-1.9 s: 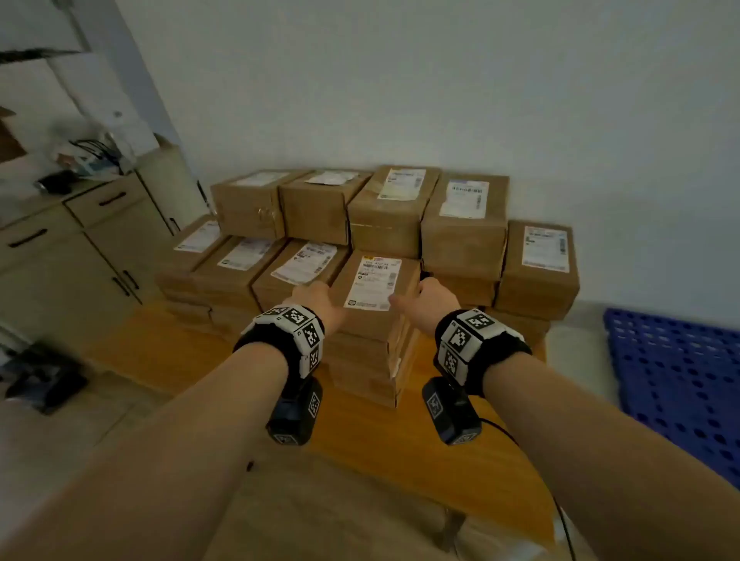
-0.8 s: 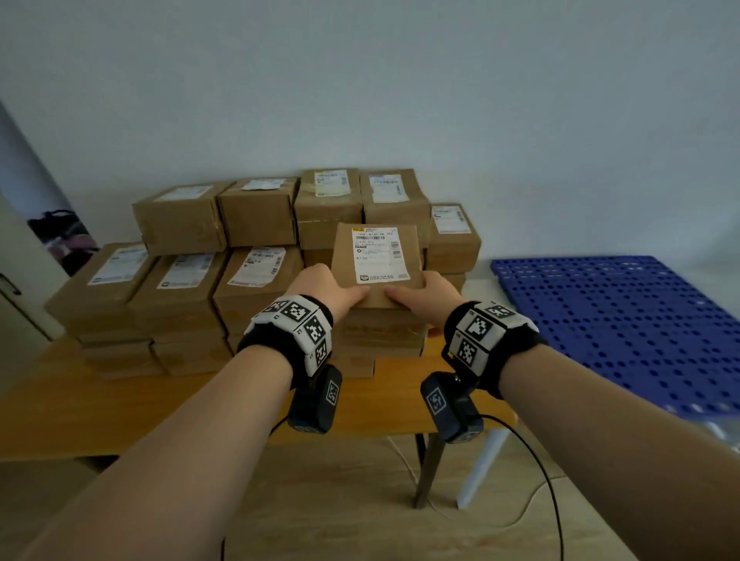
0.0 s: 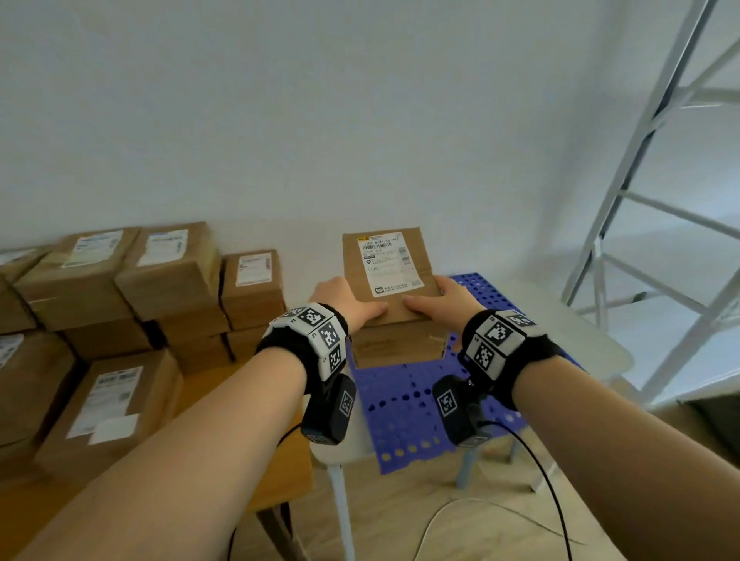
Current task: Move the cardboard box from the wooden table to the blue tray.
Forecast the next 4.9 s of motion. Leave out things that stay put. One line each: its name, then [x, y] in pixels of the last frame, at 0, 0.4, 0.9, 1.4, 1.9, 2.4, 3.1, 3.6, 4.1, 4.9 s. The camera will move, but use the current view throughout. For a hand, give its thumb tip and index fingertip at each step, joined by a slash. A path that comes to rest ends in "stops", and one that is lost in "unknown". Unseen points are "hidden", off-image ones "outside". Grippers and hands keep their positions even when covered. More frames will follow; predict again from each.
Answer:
cardboard box with yellow-cornered label: [393, 289] [443, 276] [457, 274] [463, 282] [463, 284] [463, 284] [463, 284] [469, 281] stops
left hand: [388, 304]/[362, 294] [447, 286]/[428, 277] [463, 277]/[445, 271] [484, 284]/[457, 277] [480, 284]/[453, 275] [480, 286]/[454, 277] [476, 285]/[443, 277] [453, 268]/[438, 266] [313, 317]/[306, 315] [139, 278]/[111, 272]
right hand: [399, 296]/[414, 283] [462, 275]/[466, 266] [478, 267]/[479, 262] [487, 279]/[484, 274] [486, 281]/[484, 279] [486, 282]/[484, 281] [484, 274]/[491, 276] [472, 265]/[469, 255] [338, 314]/[336, 299] [189, 258]/[215, 262]

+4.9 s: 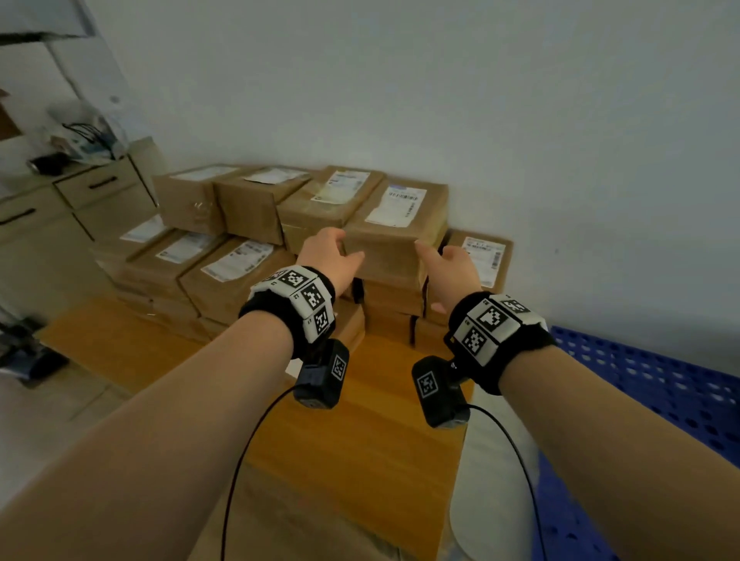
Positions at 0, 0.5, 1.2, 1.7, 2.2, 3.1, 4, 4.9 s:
cardboard box with blue-cornered label: [398, 229] [399, 227] [471, 235] [664, 336] [719, 393] [735, 410] outside outside
left hand: [362, 248]/[341, 228] [361, 241]/[344, 228] [438, 246]/[417, 241] [656, 357]/[611, 331] [738, 426]/[697, 399] outside outside outside
right hand: [417, 241]/[442, 249] [402, 226]/[427, 235] [507, 262]/[518, 255] outside outside outside outside outside

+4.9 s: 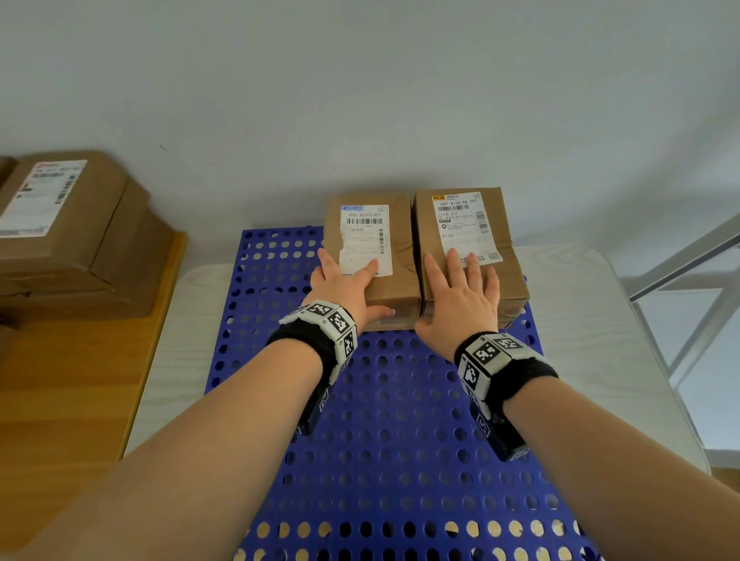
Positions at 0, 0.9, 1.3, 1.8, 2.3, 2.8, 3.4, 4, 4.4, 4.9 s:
cardboard box with extra white sticker: outside outside outside outside outside outside outside outside [132, 366] [245, 326]
left hand: [393, 309]/[371, 256] [395, 307]/[371, 256] [362, 282]/[346, 251] [41, 385]/[52, 343] outside outside outside outside outside [171, 397]/[172, 328]
right hand: [415, 313]/[428, 247] [422, 313]/[430, 247] [409, 296]/[410, 240] [116, 378]/[136, 321] outside outside outside outside [33, 469]/[111, 435] [212, 370]/[253, 355]

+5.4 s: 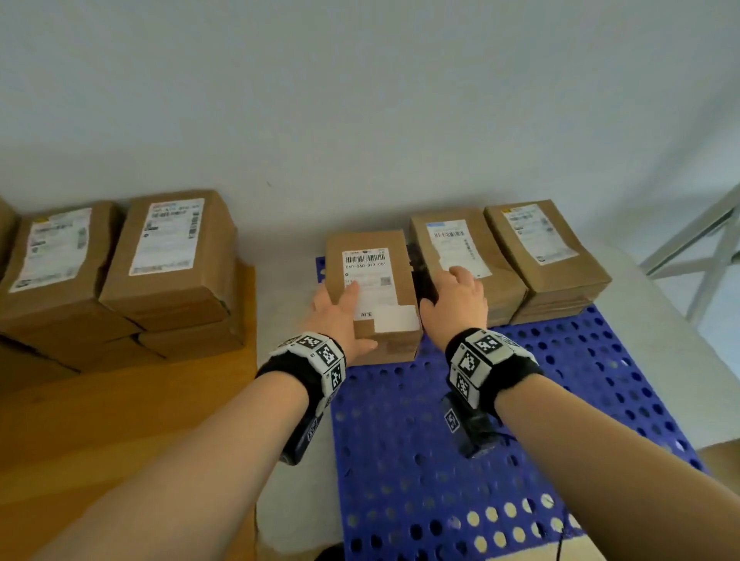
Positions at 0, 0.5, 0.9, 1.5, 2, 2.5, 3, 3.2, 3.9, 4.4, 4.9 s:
cardboard box with extra white sticker: [372, 291] [385, 276] stops
taped cardboard box with yellowed label: outside outside outside outside outside outside outside outside outside outside [41, 257]
left hand: [374, 339]/[350, 281] [401, 326]/[382, 266] [400, 324]/[383, 265] [399, 326]/[383, 265] [410, 327]/[382, 267] [331, 311]/[289, 267] outside outside outside outside outside
right hand: [428, 295]/[438, 269] [458, 290]/[449, 280] [455, 291]/[449, 284] [456, 292]/[450, 286] [456, 291]/[451, 281] [385, 286]/[384, 266] [20, 419]/[46, 377] outside outside outside outside/[28, 333]

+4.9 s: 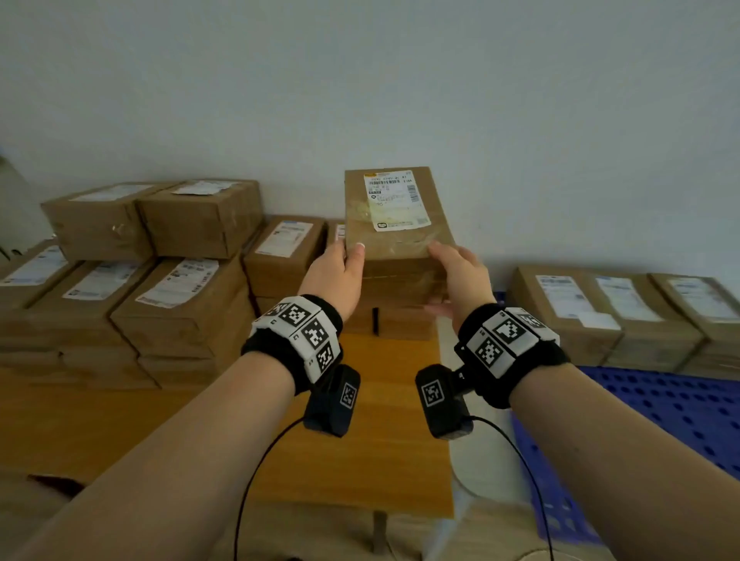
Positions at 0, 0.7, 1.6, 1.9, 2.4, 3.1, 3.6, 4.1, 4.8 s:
taped cardboard box with yellowed label: [395, 229] [566, 382] [565, 397] [560, 389] [561, 388] [561, 388] [560, 387] [557, 386] [572, 388]
left hand: [360, 238]/[361, 245] [583, 424]/[561, 426] [597, 430]/[583, 434] [597, 419]/[577, 413] [594, 416]/[575, 404] [595, 415]/[576, 401] [595, 415]/[574, 401] [601, 425]/[564, 397] [421, 430]/[386, 398]
right hand: [428, 249]/[437, 249] [656, 430]/[648, 448] [651, 436]/[654, 432] [649, 421]/[645, 415] [646, 418]/[642, 410] [646, 419]/[646, 414] [651, 417]/[649, 413] [661, 420]/[657, 411] [474, 415]/[471, 375]

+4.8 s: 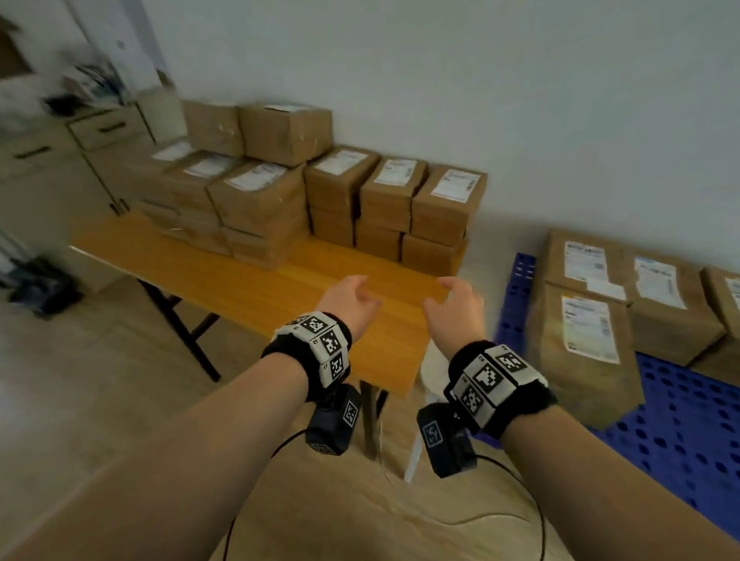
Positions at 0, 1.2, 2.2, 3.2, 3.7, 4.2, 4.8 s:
cardboard box with wrinkled label: [287, 132] [287, 132] [355, 124] [593, 264] [702, 352] [686, 394] [647, 385]
left hand: [381, 293]/[367, 272] [248, 124]/[242, 112] [286, 93]/[287, 89] [534, 243]/[526, 243] [691, 338]/[683, 343] [651, 388]/[646, 365] [642, 382]/[636, 356]
right hand: [427, 298]/[440, 276] [272, 110]/[307, 136] [331, 112]/[335, 123] [613, 267]/[617, 284] outside outside outside/[730, 422]

